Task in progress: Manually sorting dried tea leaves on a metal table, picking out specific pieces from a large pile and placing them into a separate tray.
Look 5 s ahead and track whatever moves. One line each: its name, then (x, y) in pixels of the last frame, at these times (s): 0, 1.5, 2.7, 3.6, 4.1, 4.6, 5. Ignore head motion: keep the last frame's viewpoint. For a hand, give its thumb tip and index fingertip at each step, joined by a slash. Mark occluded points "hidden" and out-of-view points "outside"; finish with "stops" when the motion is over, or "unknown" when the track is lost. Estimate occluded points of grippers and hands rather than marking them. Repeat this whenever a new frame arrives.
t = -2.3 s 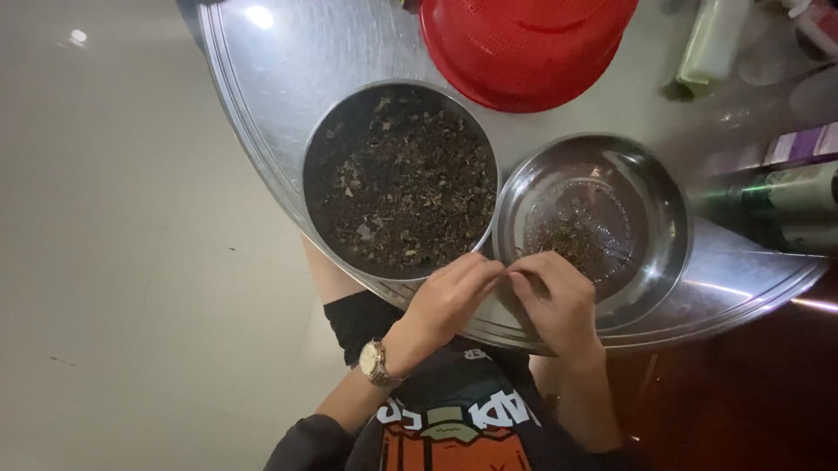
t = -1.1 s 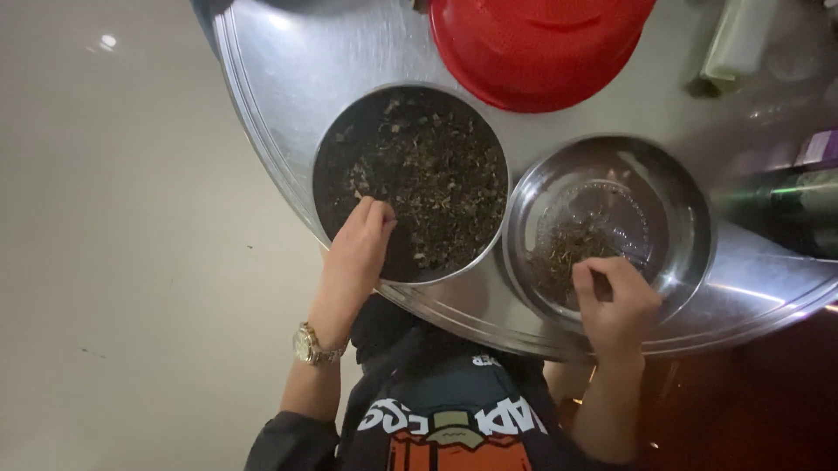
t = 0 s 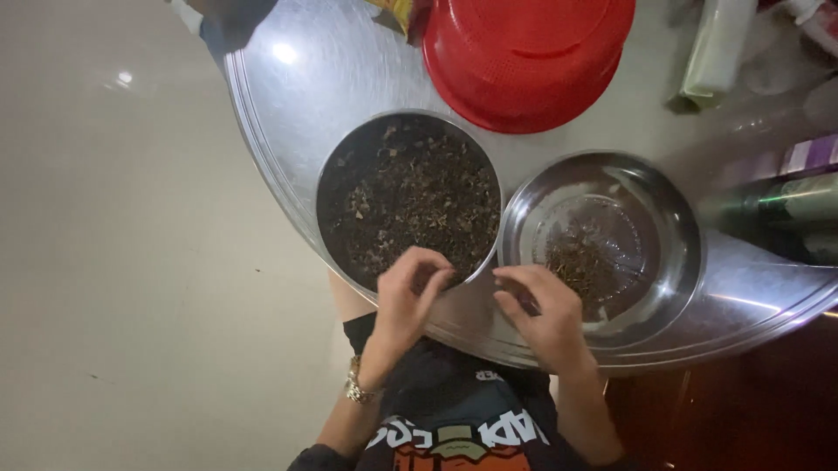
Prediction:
left hand: (452, 269)/(450, 264) (454, 286)/(450, 284) (416, 230)/(408, 211) (401, 213)/(400, 211) (409, 225)/(415, 222) (410, 230)/(416, 229) (404, 232)/(408, 228)
right hand: (494, 288)/(493, 273) (451, 284)/(455, 280) (579, 273)/(580, 273) (572, 277)/(574, 273) stops

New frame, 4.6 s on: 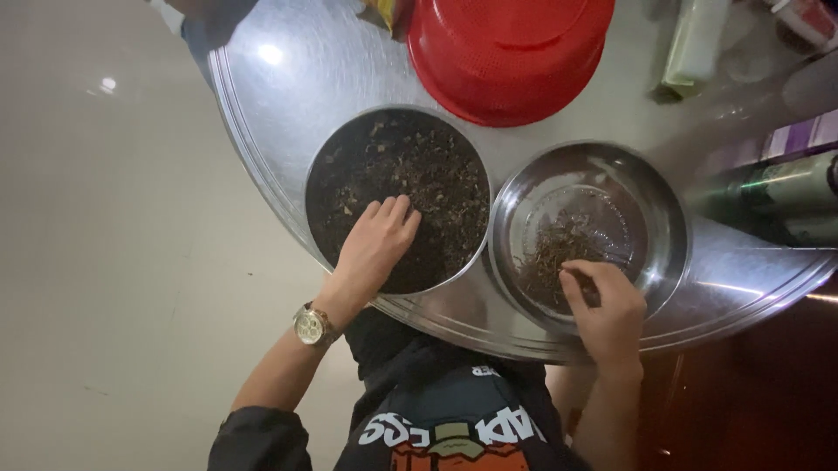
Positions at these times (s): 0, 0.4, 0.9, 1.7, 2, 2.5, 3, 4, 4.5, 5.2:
pile of dried tea leaves: (406, 186) (406, 186) (406, 186) (406, 186) (406, 186) (406, 186) (406, 186) (388, 207) (386, 208) (396, 212)
dried tea leaf piece: hidden hidden (428, 227) (573, 273) (576, 271) (571, 274) hidden hidden hidden hidden
left hand: (402, 227)/(408, 225) (396, 229)/(400, 224) (422, 237)/(427, 233) (546, 284)/(561, 276) (557, 283)/(567, 268) (549, 276)/(552, 275) (432, 254)/(401, 227) (415, 236)/(380, 166) (403, 226)/(387, 173) (392, 217)/(374, 189)
right hand: (562, 270)/(566, 267) (563, 272)/(565, 268) (558, 272)/(560, 268) (576, 274)/(569, 279) (582, 270)/(579, 278) (584, 269)/(590, 277) (510, 234)/(529, 213) (415, 226)/(391, 163) (397, 208)/(387, 178) (371, 161)/(372, 126)

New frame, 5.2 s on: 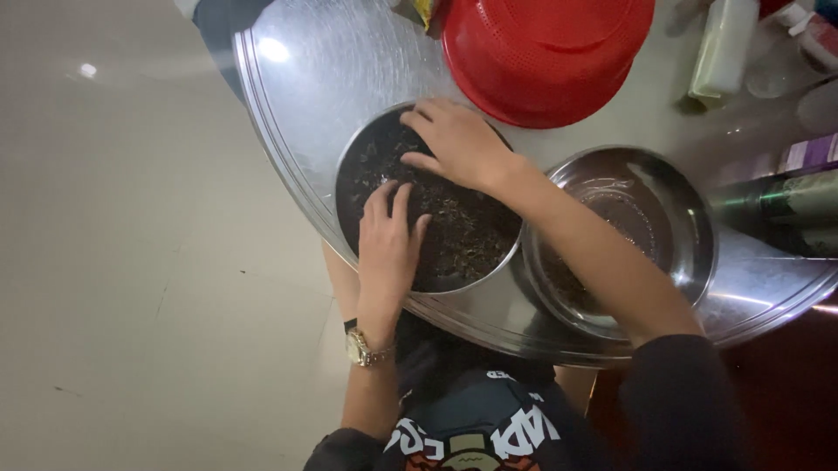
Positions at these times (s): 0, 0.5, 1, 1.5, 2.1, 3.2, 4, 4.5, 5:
pile of dried tea leaves: (436, 209) (403, 203) (439, 210) (486, 210) stops
dried tea leaf piece: hidden hidden hidden hidden hidden hidden (440, 212) (440, 210) (580, 230)
left hand: (425, 215)/(408, 186) (449, 246)/(406, 176) (441, 234)/(426, 188) (430, 225)/(418, 208) (431, 219)/(429, 214) (433, 215)/(430, 201) (436, 215)/(432, 216) (440, 217)/(437, 211) (571, 239)/(573, 227)
right hand: (405, 157)/(407, 121) (415, 212)/(413, 186) (467, 257)/(448, 216) (562, 251)/(551, 222) (591, 243)/(579, 220) (602, 238)/(590, 214) (598, 239)/(588, 214) (597, 241)/(586, 217) (592, 232)/(579, 228)

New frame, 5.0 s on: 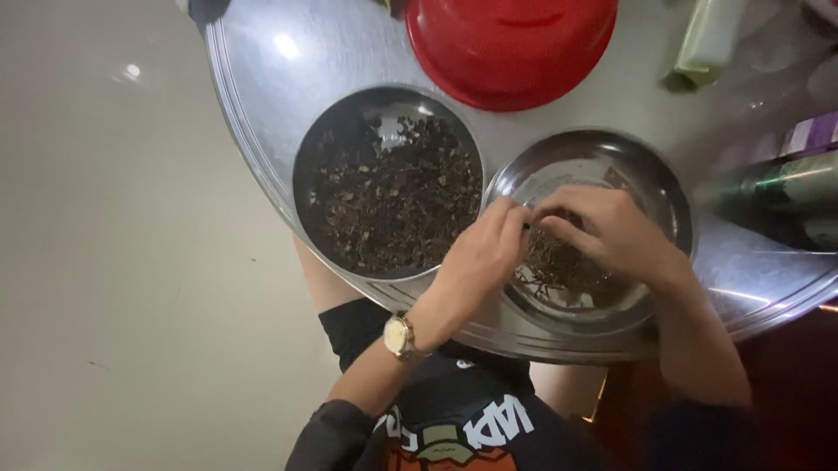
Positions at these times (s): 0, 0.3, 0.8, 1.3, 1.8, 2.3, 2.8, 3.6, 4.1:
dried tea leaf piece: (532, 218) (538, 221) (533, 224) (507, 221) hidden hidden hidden hidden hidden
left hand: (526, 228)/(527, 215) (531, 228)/(530, 220) (525, 235)/(527, 224) (512, 236)/(515, 220) (390, 178)/(387, 169) (397, 172)/(409, 178) (387, 184)/(397, 183) (528, 223)/(559, 213) (346, 209)/(365, 185)
right hand: (538, 220)/(530, 216) (544, 224)/(542, 222) (541, 230)/(534, 224) (550, 214)/(549, 213) (562, 218)/(567, 216) (561, 212)/(557, 206) (556, 215)/(551, 205) (565, 222)/(550, 208) (559, 228)/(559, 203)

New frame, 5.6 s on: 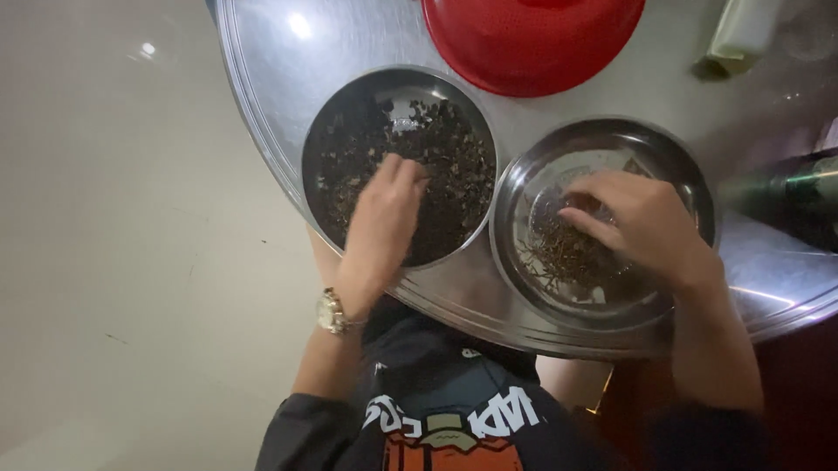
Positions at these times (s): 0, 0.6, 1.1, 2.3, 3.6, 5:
dried tea leaf piece: (426, 177) (558, 208) (567, 211) hidden hidden hidden
left hand: (424, 182)/(423, 181) (538, 220)/(544, 212) (534, 223)/(539, 216) (397, 188)/(409, 158) (413, 203)/(416, 179) (457, 172)/(458, 144)

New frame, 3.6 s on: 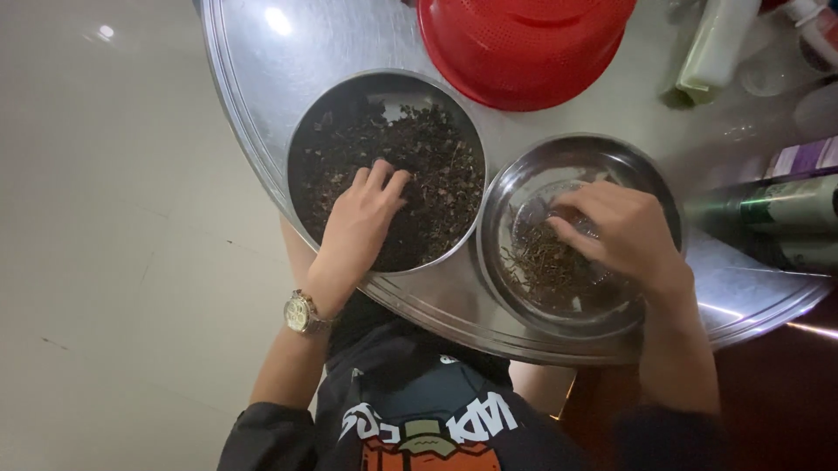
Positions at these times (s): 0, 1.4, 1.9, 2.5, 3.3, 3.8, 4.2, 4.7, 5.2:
left hand: (399, 205)/(403, 181) (443, 177)/(445, 149) (432, 167)/(440, 130) (528, 220)/(539, 218) (407, 224)/(406, 194) (438, 234)/(451, 214) (460, 206)/(459, 182) (455, 201)/(449, 190) (456, 200)/(448, 185)

